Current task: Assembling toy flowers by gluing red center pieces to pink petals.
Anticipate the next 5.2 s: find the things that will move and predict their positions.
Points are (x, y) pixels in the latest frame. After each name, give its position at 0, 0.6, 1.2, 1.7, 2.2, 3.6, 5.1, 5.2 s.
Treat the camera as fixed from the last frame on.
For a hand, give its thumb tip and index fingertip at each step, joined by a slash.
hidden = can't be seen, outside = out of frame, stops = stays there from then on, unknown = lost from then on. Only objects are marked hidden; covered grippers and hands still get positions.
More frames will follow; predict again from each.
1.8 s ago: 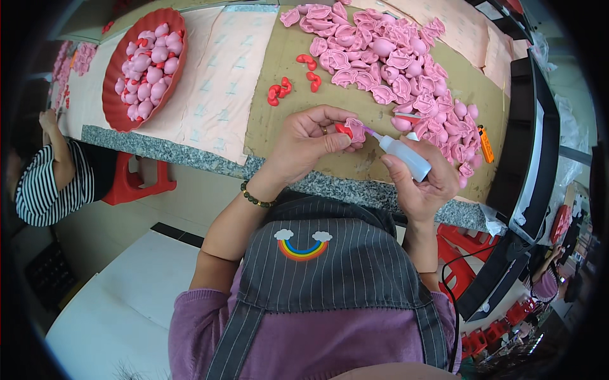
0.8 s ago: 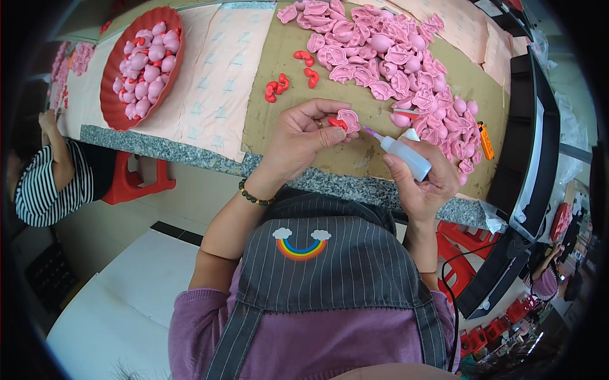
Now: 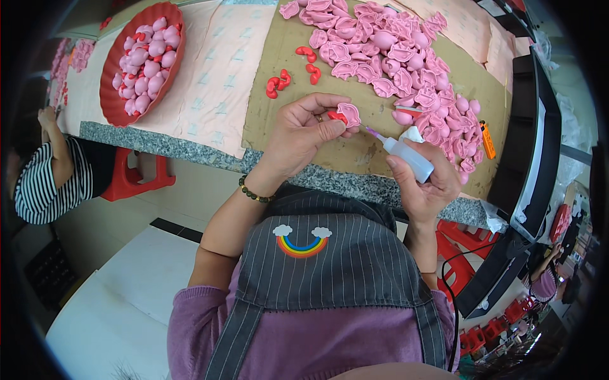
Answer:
glue bottle with purple nozzle: (409, 160) (407, 163) (403, 163) (410, 159) (408, 160) (406, 155) (432, 161) (437, 162)
left hand: (339, 123)/(347, 99) (340, 125)/(347, 101) (342, 127)/(348, 102) (338, 122)/(348, 100) (337, 121)/(347, 100) (344, 136)/(353, 108) (339, 140)/(345, 108) (339, 140)/(345, 108)
right hand: (392, 157)/(408, 144) (388, 161)/(405, 149) (385, 161)/(403, 149) (392, 157)/(406, 146) (392, 159)/(405, 146) (390, 152)/(401, 142) (414, 159)/(430, 147) (418, 157)/(434, 148)

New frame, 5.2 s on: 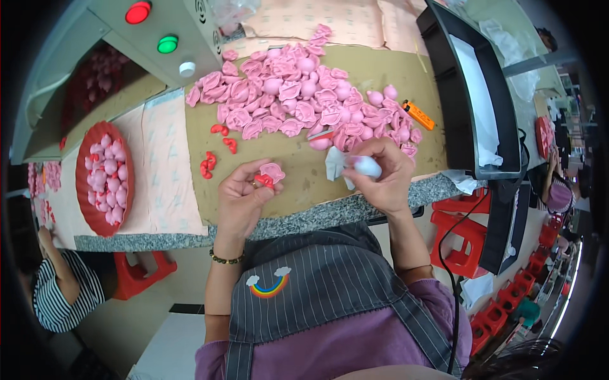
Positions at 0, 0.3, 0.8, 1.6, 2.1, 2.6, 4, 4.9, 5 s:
glue bottle with purple nozzle: (366, 166) (426, 108) (401, 85) (393, 134) (338, 167) (330, 163) (317, 177) (318, 182) (322, 183)
pink toy half shell: (390, 92) (390, 92) (391, 88) (372, 126) (300, 169) (291, 164) (275, 176) stops
left hand: (272, 190)/(268, 159) (271, 188)/(267, 159) (271, 186)/(268, 158) (274, 188)/(270, 160) (259, 182)/(270, 155) (277, 192)/(281, 164) (267, 182)/(274, 157) (276, 190)/(278, 161) (278, 190)/(278, 161)
right hand: (347, 171)/(357, 155) (411, 99)/(413, 95) (391, 87)/(399, 82) (396, 134)/(376, 112) (314, 177)/(307, 158) (303, 164)/(302, 155) (285, 188)/(288, 160) (289, 187)/(287, 166) (291, 186)/(288, 168)

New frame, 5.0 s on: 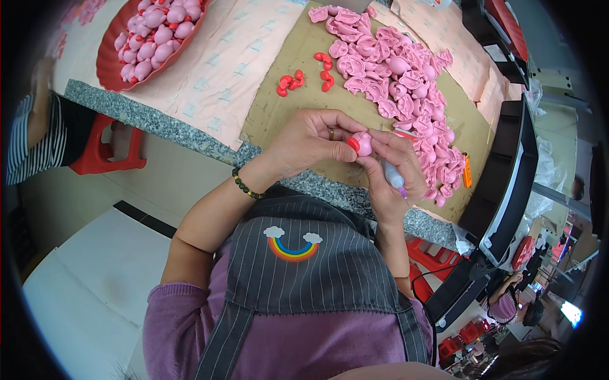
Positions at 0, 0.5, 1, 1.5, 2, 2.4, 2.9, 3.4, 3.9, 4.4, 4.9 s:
glue bottle with purple nozzle: (393, 175) (387, 169) (380, 173) (380, 175) (380, 174) (378, 167) (378, 175) stops
pink toy shell with red piece: (357, 143) (363, 151) (360, 155) (360, 153) (361, 153) (354, 138) (355, 147) (357, 144) (364, 154) (364, 153) (363, 158)
pink toy half shell: (364, 143) (367, 145) (363, 157) (363, 156) (363, 156) (359, 147) (360, 155) (360, 150) (360, 153) (362, 151) (366, 153)
left hand: (355, 155)/(364, 129) (356, 156)/(365, 130) (353, 158)/(361, 141) (351, 154)/(354, 142) unknown
right hand: (359, 158)/(374, 142) (345, 166)/(372, 136) (344, 165)/(365, 139) (344, 168)/(364, 135) (345, 165)/(365, 135) (341, 163)/(365, 128) (345, 160)/(366, 143) (353, 156)/(363, 139) (351, 171)/(365, 142) (348, 167)/(368, 142) (341, 169)/(368, 138)

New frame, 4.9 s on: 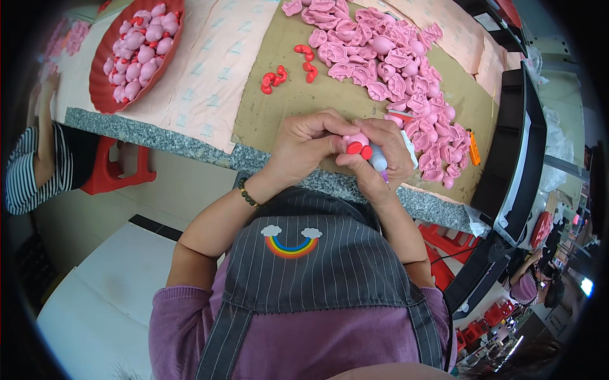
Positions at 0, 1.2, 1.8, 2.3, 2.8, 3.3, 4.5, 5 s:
glue bottle with purple nozzle: (378, 160) (398, 148) (401, 146) (399, 146) (399, 148) (412, 153) (346, 132) (334, 145)
pink toy shell with red piece: (357, 146) (357, 135) (358, 134) (357, 136) (357, 139) (363, 137) (324, 123) (317, 133)
pink toy half shell: (359, 141) (357, 129) (356, 129) (355, 131) (356, 133) (359, 135) (327, 123) (320, 134)
left hand: (345, 143)/(353, 132) (347, 135)/(356, 122) (354, 136)/(358, 125) (351, 139)/(356, 127) (351, 141)/(357, 129) (355, 149)/(358, 124) (317, 128)/(321, 116) (318, 138)/(321, 116)
right hand: (335, 160)/(358, 126) (370, 135)/(368, 122) (369, 137)/(367, 127) (368, 138)/(366, 130) (368, 140)/(366, 133) (370, 143)/(365, 129) (328, 140)/(335, 130) (315, 151)/(329, 135)

